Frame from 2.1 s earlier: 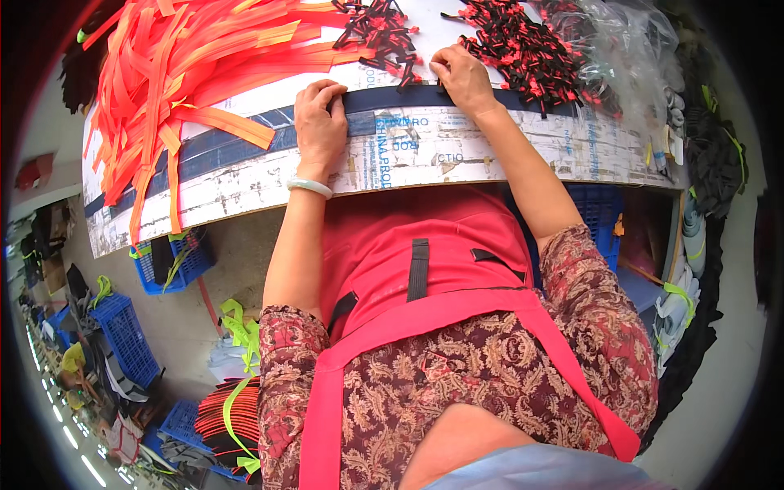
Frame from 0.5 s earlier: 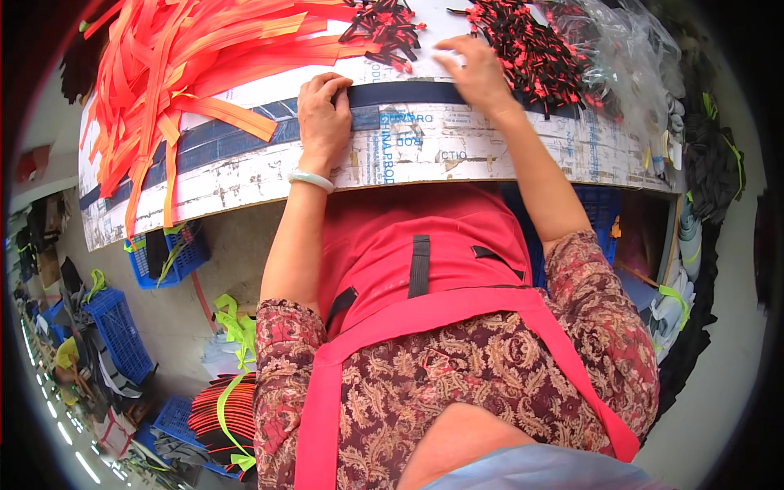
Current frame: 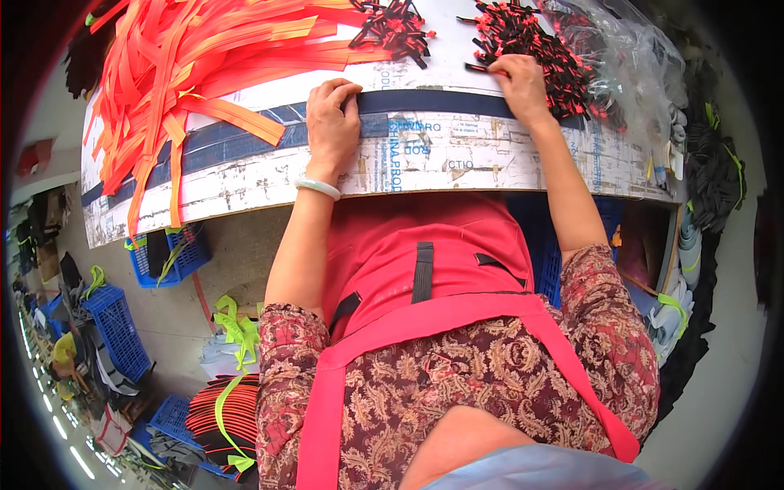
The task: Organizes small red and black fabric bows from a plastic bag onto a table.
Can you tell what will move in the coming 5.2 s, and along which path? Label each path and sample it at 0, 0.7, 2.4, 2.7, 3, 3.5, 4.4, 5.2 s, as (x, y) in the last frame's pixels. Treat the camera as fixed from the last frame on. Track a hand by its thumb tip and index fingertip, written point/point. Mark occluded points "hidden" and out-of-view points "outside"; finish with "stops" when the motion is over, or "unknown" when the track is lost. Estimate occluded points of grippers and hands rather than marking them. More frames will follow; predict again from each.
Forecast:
small red and black bow: hidden hidden hidden (421, 20) (443, 10) (472, 20) hidden hidden
right hand: (488, 73)/(489, 67) (435, 58)/(442, 60) (446, 29)/(455, 19) (418, 24)/(428, 12) (433, 17)/(436, 16) (461, 26)/(468, 19) (421, 38)/(412, 34) (425, 53)/(430, 51)

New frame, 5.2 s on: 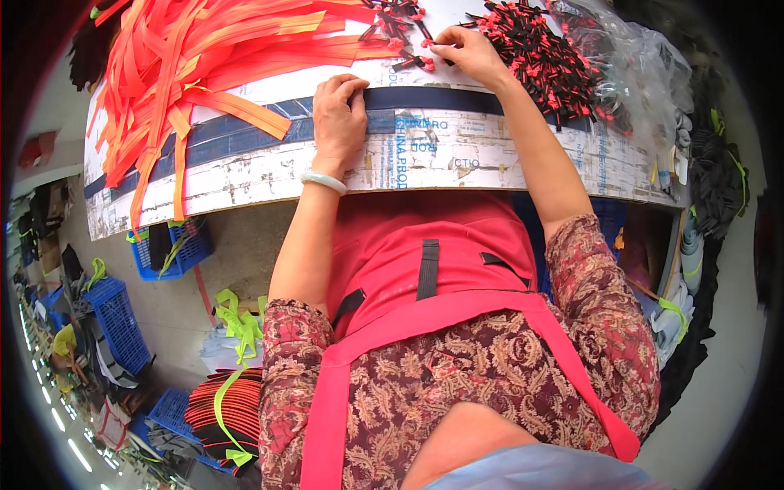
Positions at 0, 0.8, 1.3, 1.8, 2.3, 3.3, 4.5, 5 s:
right hand: (434, 50)/(439, 49) (430, 39)/(434, 31) (453, 48)/(461, 46) (451, 51)/(457, 46) (462, 53)/(437, 49) (471, 55)/(468, 52) (421, 19)/(426, 11) (438, 38)/(449, 33)

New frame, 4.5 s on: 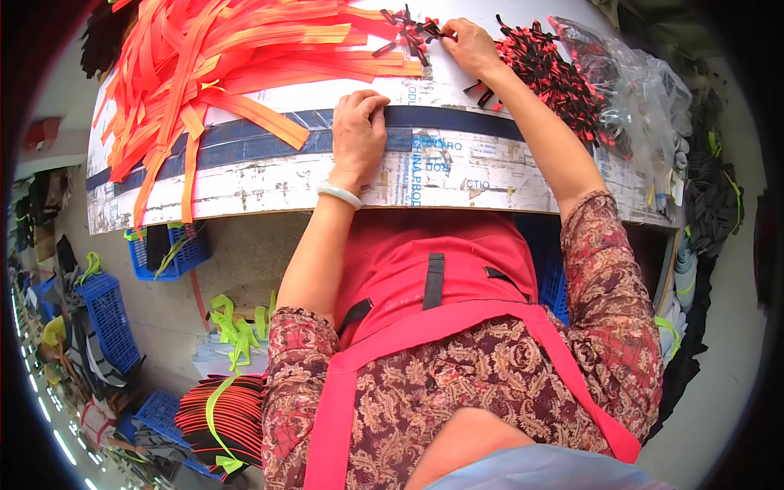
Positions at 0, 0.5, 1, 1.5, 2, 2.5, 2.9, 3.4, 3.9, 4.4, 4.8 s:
small red and black bow: (385, 50) (385, 50) (385, 50) (385, 50) (385, 50) (385, 50) (385, 50) (385, 50) (385, 50) (393, 45) (413, 57)
left hand: (382, 107)/(387, 103) (383, 107)/(388, 103) (381, 107)/(387, 103) (374, 110)/(380, 106) (382, 107)/(388, 103) (383, 106)/(388, 103) (383, 106)/(388, 102) (383, 106)/(388, 102) (385, 108)/(390, 103) (380, 107)/(385, 102) (377, 113)/(373, 91)
right hand: (440, 39)/(445, 31) (455, 59)/(465, 54) (429, 30)/(433, 12) (455, 27)/(461, 25) (431, 26)/(439, 22) (422, 42)/(424, 33) (451, 55)/(455, 51) (430, 43)/(434, 37) (402, 24)/(407, 16) (399, 47)/(403, 40) (527, 78)/(537, 66)

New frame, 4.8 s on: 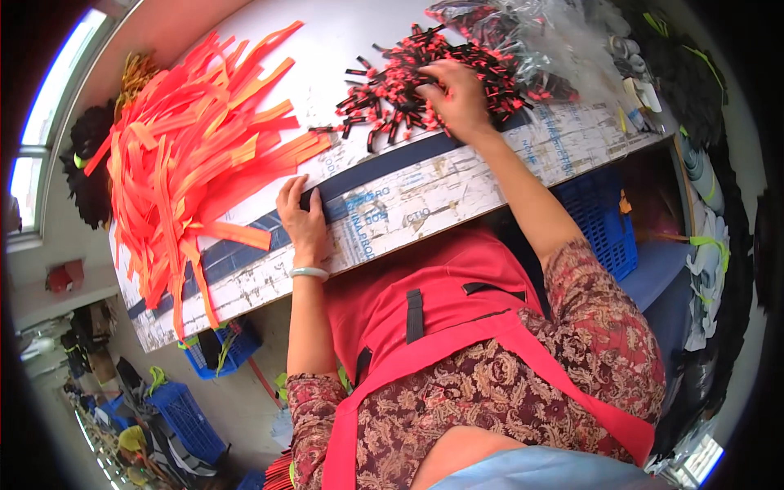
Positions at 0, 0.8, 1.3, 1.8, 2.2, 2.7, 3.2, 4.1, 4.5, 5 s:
pile of red and black bows: (423, 81) (378, 70) (376, 70) (374, 70) (374, 73) (379, 70) (408, 70) stops
clear plastic bag: (566, 44) (566, 44) (566, 44) (566, 44) (566, 44) (548, 45) (539, 68) (527, 67) (533, 63) (522, 64)
left hand: (319, 190)/(306, 174) (396, 118)/(360, 87) unknown
right hand: (423, 89)/(426, 72) (371, 78)/(379, 54) (426, 65)/(439, 47) (449, 80)/(460, 62) (431, 76)/(437, 57) (468, 54)/(475, 33) (521, 88)/(513, 75) (544, 66)/(534, 56) (488, 83)/(476, 68) (513, 63)/(508, 53)

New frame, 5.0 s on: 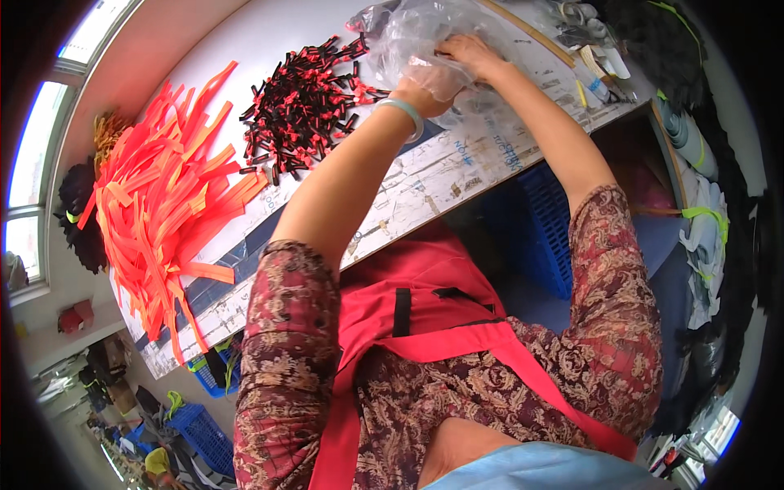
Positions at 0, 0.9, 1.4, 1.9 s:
clear plastic bag: (435, 55) (461, 107) (465, 114) (465, 117)
handful of red and black bows: hidden (462, 100) (465, 106) (477, 114)
left hand: (434, 87)/(439, 79) (413, 77)/(411, 73) (443, 141)/(450, 134) (442, 168)/(453, 169)
right hand: (428, 55)/(421, 46) (478, 113)/(467, 93) (461, 113)/(450, 91) (468, 108)/(464, 105)

